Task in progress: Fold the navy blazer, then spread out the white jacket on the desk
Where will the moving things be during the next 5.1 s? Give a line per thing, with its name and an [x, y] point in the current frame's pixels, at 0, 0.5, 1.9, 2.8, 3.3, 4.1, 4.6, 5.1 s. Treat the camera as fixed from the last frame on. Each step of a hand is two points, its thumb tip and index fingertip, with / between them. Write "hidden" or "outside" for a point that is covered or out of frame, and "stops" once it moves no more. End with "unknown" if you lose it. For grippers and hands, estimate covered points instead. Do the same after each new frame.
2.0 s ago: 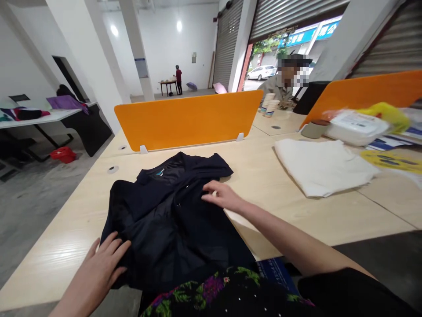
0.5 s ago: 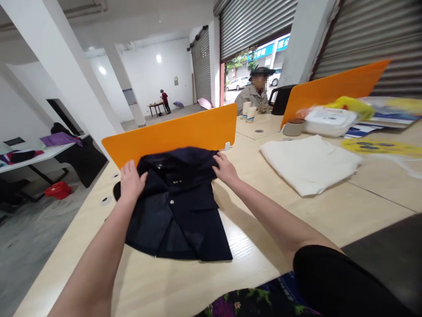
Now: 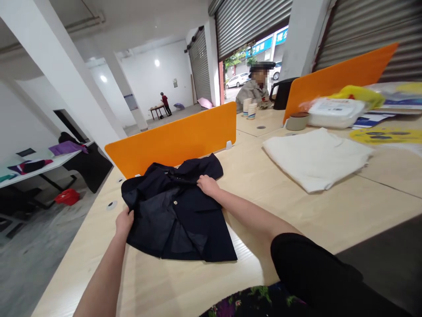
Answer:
navy blazer: [177, 210] [186, 214] [196, 235] [189, 241] [188, 239] [193, 238] [205, 235] [207, 240]
left hand: [134, 209]/[131, 208] [145, 278]/[160, 268] outside/[102, 312] outside unknown

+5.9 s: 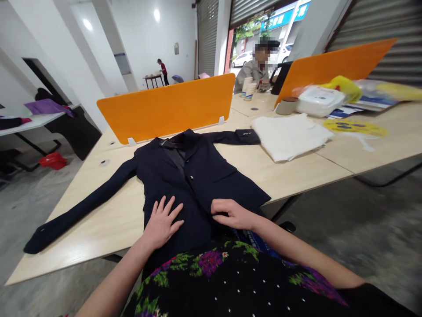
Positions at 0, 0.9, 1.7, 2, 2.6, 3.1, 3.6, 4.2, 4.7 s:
navy blazer: [191, 189] [181, 189] [179, 183] [186, 188] [185, 188] [183, 186] [185, 187] [184, 187] [182, 193]
left hand: [181, 221]/[182, 205] [155, 180]/[150, 169] [155, 187]/[152, 175] [156, 186]/[154, 174] [175, 171]/[172, 162] [175, 162]/[173, 156] [179, 158]/[178, 159] [178, 168]/[174, 159] [173, 169]/[171, 162]
right hand: [213, 217]/[217, 222] [183, 160]/[181, 154] [194, 140]/[195, 136] [213, 142]/[214, 139] [192, 161]/[191, 161] [185, 192]/[176, 184] [206, 195]/[203, 186] [226, 187]/[226, 180] [230, 179]/[229, 180]

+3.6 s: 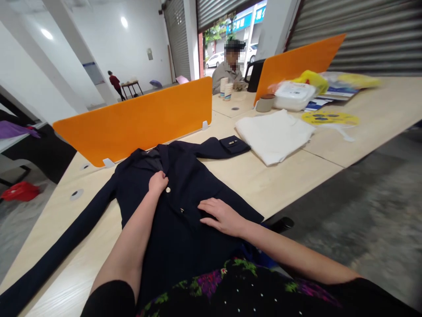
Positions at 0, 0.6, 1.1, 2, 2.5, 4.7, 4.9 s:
navy blazer: [177, 211] [175, 213] [173, 222] [169, 213] [175, 212] [174, 216] [173, 220]
left hand: [166, 176]/[164, 176] [165, 189]/[159, 178] [159, 193]/[157, 184] [172, 190]/[171, 181] [173, 191]/[172, 182] [183, 194]/[178, 183] [182, 194]/[178, 183]
right hand: [202, 221]/[197, 209] [223, 206]/[221, 195] [225, 196]/[224, 196] [161, 156]/[162, 148] [159, 148]/[161, 141] [256, 99]/[246, 104] [181, 118]/[177, 120]

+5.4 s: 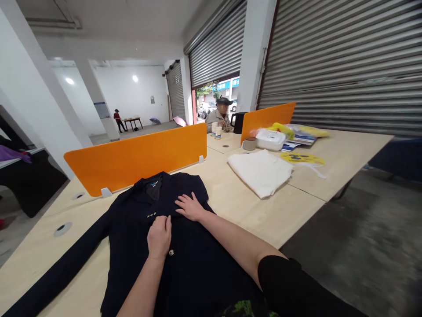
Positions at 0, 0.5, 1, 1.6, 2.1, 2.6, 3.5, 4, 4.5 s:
navy blazer: [171, 247] [171, 243] [171, 243] [170, 247] [172, 254] [173, 256] [171, 254] [172, 253] [171, 250]
right hand: [176, 210]/[175, 203] [176, 211]/[174, 203] [174, 213]/[172, 202] [154, 220]/[153, 209] [158, 224]/[156, 214] [157, 223]/[156, 213] [174, 189]/[169, 193] [186, 190]/[185, 189] [167, 208]/[167, 200]

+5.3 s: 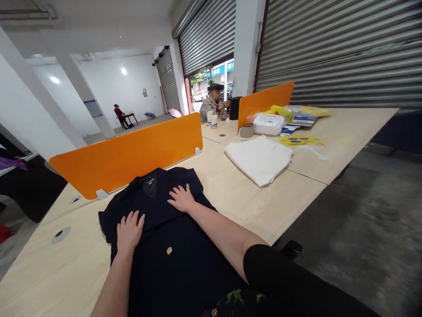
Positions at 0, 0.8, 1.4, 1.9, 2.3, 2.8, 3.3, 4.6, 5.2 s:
navy blazer: [169, 244] [172, 247] [174, 250] [173, 258] [173, 263] [172, 270] outside [167, 245] [169, 241]
left hand: [142, 218]/[140, 212] [142, 218]/[136, 212] [152, 237]/[145, 223] outside outside outside outside [130, 265]/[139, 251] [173, 257]/[172, 238]
right hand: [167, 200]/[169, 194] [168, 200]/[168, 192] [176, 212]/[173, 201] [193, 216]/[187, 207] [269, 243]/[266, 243] [261, 248]/[278, 255] [257, 189]/[256, 194] [217, 192]/[218, 196] [212, 213]/[210, 206]

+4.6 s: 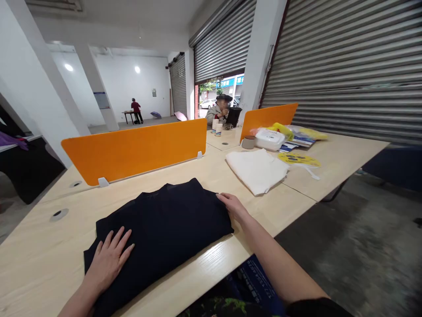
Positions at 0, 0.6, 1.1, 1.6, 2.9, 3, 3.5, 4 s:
navy blazer: [162, 236] [164, 231] [123, 251] [136, 291] [127, 296] [128, 295] [129, 300] [144, 289]
left hand: [123, 251]/[133, 239] [166, 246]/[167, 230] [160, 260]/[158, 237] outside/[124, 312] unknown
right hand: [214, 193]/[214, 197] [208, 211]/[206, 204] [90, 259]/[94, 247] [131, 270]/[129, 253] [105, 262]/[101, 247] [107, 262]/[104, 252] [116, 255]/[111, 247] [156, 253]/[157, 248]

